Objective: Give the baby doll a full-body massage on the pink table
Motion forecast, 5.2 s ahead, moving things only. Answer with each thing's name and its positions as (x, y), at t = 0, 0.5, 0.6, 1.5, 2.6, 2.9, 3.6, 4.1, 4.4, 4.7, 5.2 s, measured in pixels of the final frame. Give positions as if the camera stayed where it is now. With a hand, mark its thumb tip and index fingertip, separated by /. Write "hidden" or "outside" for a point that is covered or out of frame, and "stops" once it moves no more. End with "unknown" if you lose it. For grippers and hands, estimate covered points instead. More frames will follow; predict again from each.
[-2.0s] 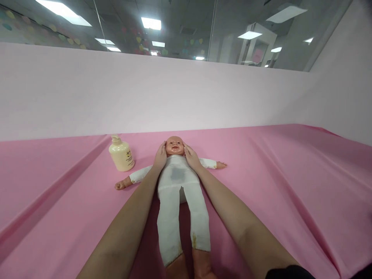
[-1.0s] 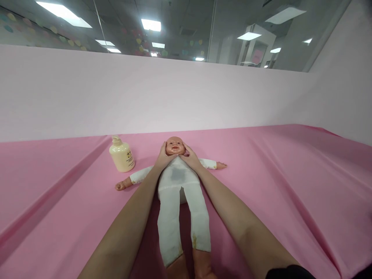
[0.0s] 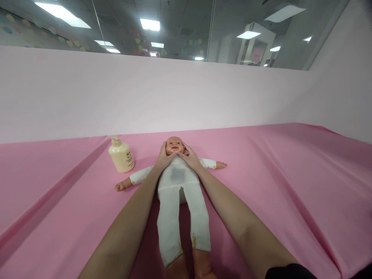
left hand: (176, 152)/(166, 142) (176, 151)/(166, 142) (176, 151)/(166, 142) (173, 149)/(167, 141) (169, 153)/(167, 142) (168, 152)/(168, 142) (172, 150)/(168, 141) (166, 150)/(168, 142) (167, 146)/(168, 142) (168, 150)/(168, 143) (168, 153)/(167, 142)

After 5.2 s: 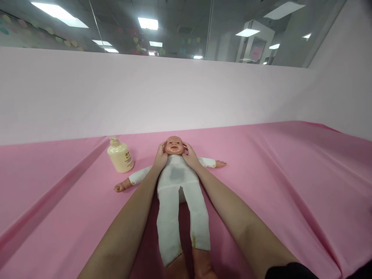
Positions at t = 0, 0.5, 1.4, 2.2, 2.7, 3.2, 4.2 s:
left hand: (168, 153)/(167, 142) (166, 149)/(167, 142) (166, 147)/(167, 142) (173, 154)/(167, 142) (165, 149)/(167, 142) (172, 149)/(172, 142) (107, 135)/(117, 135)

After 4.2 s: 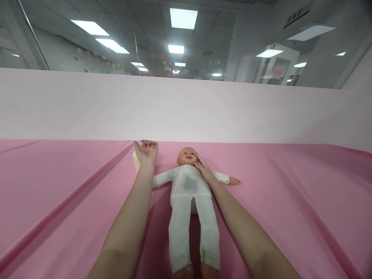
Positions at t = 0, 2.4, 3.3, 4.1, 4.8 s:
baby doll in white bodysuit: (191, 189) (189, 189) (189, 190) (192, 197) (191, 200)
right hand: (196, 162)/(195, 153) (180, 173)/(178, 166) (190, 182)/(198, 173) (200, 206)/(194, 207) (185, 184)/(178, 182)

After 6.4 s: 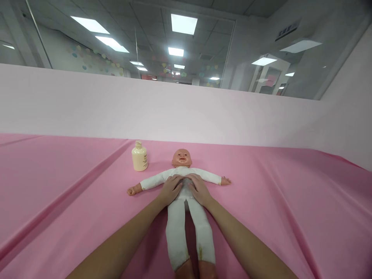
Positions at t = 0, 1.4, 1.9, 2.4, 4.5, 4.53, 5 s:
left hand: (181, 183)/(186, 179) (175, 179)/(177, 172) (170, 179)/(167, 184) (171, 179)/(168, 177) (162, 169)/(148, 159) (162, 170)/(148, 159) (173, 180)/(174, 171)
right hand: (190, 183)/(186, 177) (198, 177)/(197, 172) (203, 178)/(203, 183) (203, 178)/(204, 174) (221, 170)/(226, 164) (220, 170)/(225, 164) (197, 180)/(197, 169)

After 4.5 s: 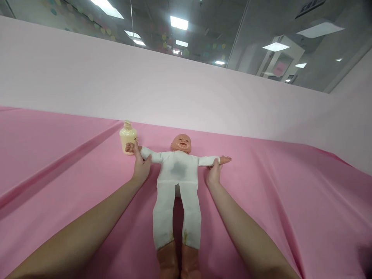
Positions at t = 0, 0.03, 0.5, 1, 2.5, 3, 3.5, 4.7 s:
left hand: (153, 154)/(137, 142) (154, 155)/(138, 142) (165, 166)/(165, 157) unknown
right hand: (217, 159)/(223, 154) (216, 158)/(222, 153) (191, 167)/(192, 157) (199, 162)/(204, 151) (203, 160)/(209, 152) (198, 161)/(202, 151) (195, 164)/(202, 152) (194, 164)/(193, 156)

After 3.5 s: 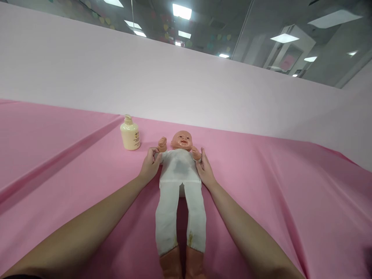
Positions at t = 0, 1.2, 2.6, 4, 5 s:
left hand: (161, 154)/(159, 153) (164, 156)/(162, 155) (164, 155)/(163, 158) (152, 149)/(153, 145) (169, 160)/(169, 151)
right hand: (197, 160)/(205, 148) (197, 161)/(196, 153) (196, 160)/(196, 152) (214, 157)/(218, 147) (198, 161)/(195, 155)

